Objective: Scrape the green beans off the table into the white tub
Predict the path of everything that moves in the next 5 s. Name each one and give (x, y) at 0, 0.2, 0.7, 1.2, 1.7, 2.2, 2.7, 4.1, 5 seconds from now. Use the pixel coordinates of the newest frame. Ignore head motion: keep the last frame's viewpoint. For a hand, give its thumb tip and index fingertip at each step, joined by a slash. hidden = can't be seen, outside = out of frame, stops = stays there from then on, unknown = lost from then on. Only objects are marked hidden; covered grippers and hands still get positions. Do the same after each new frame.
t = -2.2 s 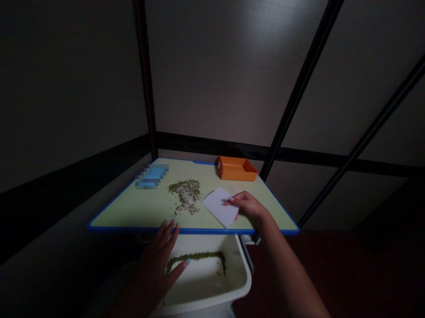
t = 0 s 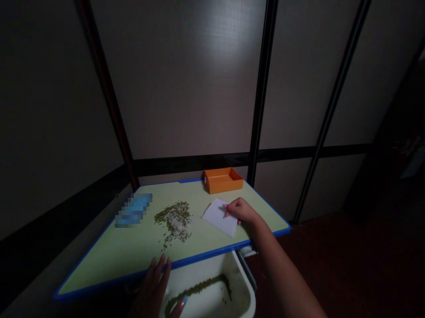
white paper card: (220, 217) (220, 217) (228, 195) (223, 208) (219, 211) (224, 206) (222, 208) (210, 204) (209, 207)
right hand: (222, 206)/(225, 217) (222, 206)/(225, 216) (235, 189)/(231, 198) (225, 199)/(227, 209) (222, 202)/(223, 211) (225, 200)/(228, 207) (226, 202)/(226, 197) (215, 198)/(213, 194) (213, 200)/(208, 196)

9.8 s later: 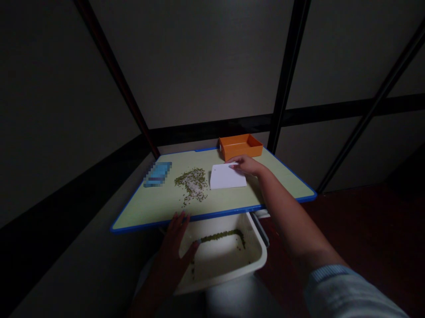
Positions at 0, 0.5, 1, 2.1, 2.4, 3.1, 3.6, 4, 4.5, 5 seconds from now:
white paper card: (228, 176) (230, 171) (229, 178) (226, 174) (231, 169) (227, 170) (232, 159) (229, 170) (236, 165) (228, 164)
right hand: (230, 167)/(225, 165) (235, 163)/(230, 161) (231, 169)/(227, 167) (231, 167)/(230, 165) (238, 164)/(237, 161) (230, 163)/(232, 166) (240, 143)/(237, 156) (231, 159)/(233, 169) (237, 158)/(239, 164) (233, 160)/(233, 152)

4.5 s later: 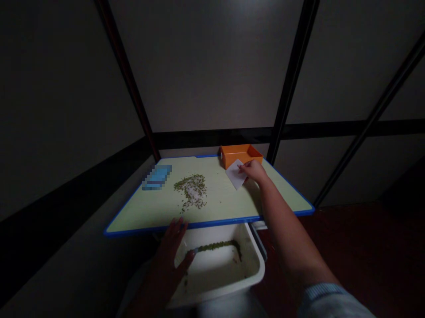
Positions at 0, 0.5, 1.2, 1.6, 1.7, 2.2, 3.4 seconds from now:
white paper card: (236, 174) (228, 172) (214, 170) (210, 171) (212, 172) (218, 178) (219, 173)
left hand: (188, 249)/(186, 226) (188, 250)/(186, 225) (189, 251)/(186, 225) (188, 252)/(186, 227) (188, 252)/(186, 227) (188, 251)/(185, 226) (178, 247)/(183, 225)
right hand: (238, 167)/(239, 174) (233, 169)/(234, 161) (218, 164)/(216, 162) (215, 165)/(211, 164) (216, 165)/(213, 165) (222, 171)/(220, 171) (222, 161)/(225, 165)

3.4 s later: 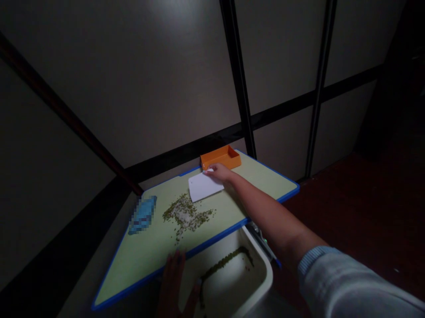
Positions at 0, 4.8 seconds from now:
white paper card: (205, 186) (203, 159)
right hand: (203, 173)/(208, 176) (206, 161)/(206, 159)

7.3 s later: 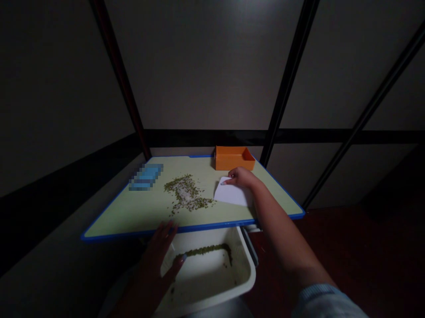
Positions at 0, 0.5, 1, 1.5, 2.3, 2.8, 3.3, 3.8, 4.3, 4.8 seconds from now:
white paper card: (230, 192) (230, 192) (229, 193) (224, 192) (225, 194) (226, 196) (226, 198) stops
right hand: (223, 184)/(230, 183) (222, 184)/(229, 184) (220, 184)/(227, 184) (216, 182)/(224, 181) (214, 186)/(224, 182) (213, 191)/(223, 185) (213, 192)/(224, 186) (213, 193)/(225, 186) (212, 195)/(224, 188) (211, 196)/(222, 189)

